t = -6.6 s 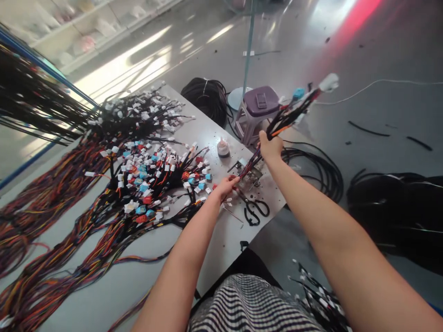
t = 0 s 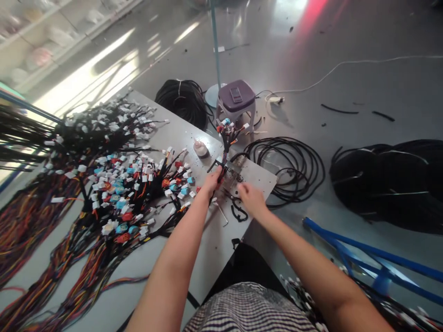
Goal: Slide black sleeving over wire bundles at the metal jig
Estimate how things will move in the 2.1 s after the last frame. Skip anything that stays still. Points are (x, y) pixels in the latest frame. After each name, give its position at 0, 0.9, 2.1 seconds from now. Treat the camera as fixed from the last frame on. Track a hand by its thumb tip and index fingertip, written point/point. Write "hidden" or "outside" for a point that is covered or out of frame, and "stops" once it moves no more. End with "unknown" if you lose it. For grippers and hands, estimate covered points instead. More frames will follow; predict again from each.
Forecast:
black scissors: (238, 210) (238, 210) (250, 212)
wire harness with connectors: (225, 155) (243, 146) (220, 170)
left hand: (220, 164)/(221, 178) (216, 174)/(219, 186) (211, 175)/(218, 188)
right hand: (236, 186)/(235, 191) (230, 139)/(233, 148) (250, 220)/(256, 215)

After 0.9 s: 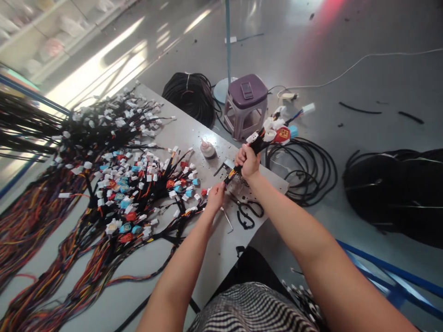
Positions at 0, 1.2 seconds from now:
black scissors: (246, 211) (258, 218)
wire harness with connectors: (255, 149) (228, 173)
right hand: (241, 142)/(244, 152) (257, 227)/(264, 222)

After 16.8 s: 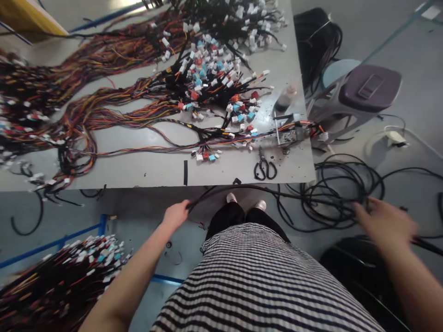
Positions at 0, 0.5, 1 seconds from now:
long black sleeving tube: (277, 193) (269, 194) (251, 186)
left hand: (189, 209)/(192, 206) (179, 199)/(181, 197) (215, 193)/(216, 190)
right hand: (350, 199)/(352, 201) (371, 199)/(364, 206) (287, 185)/(285, 191)

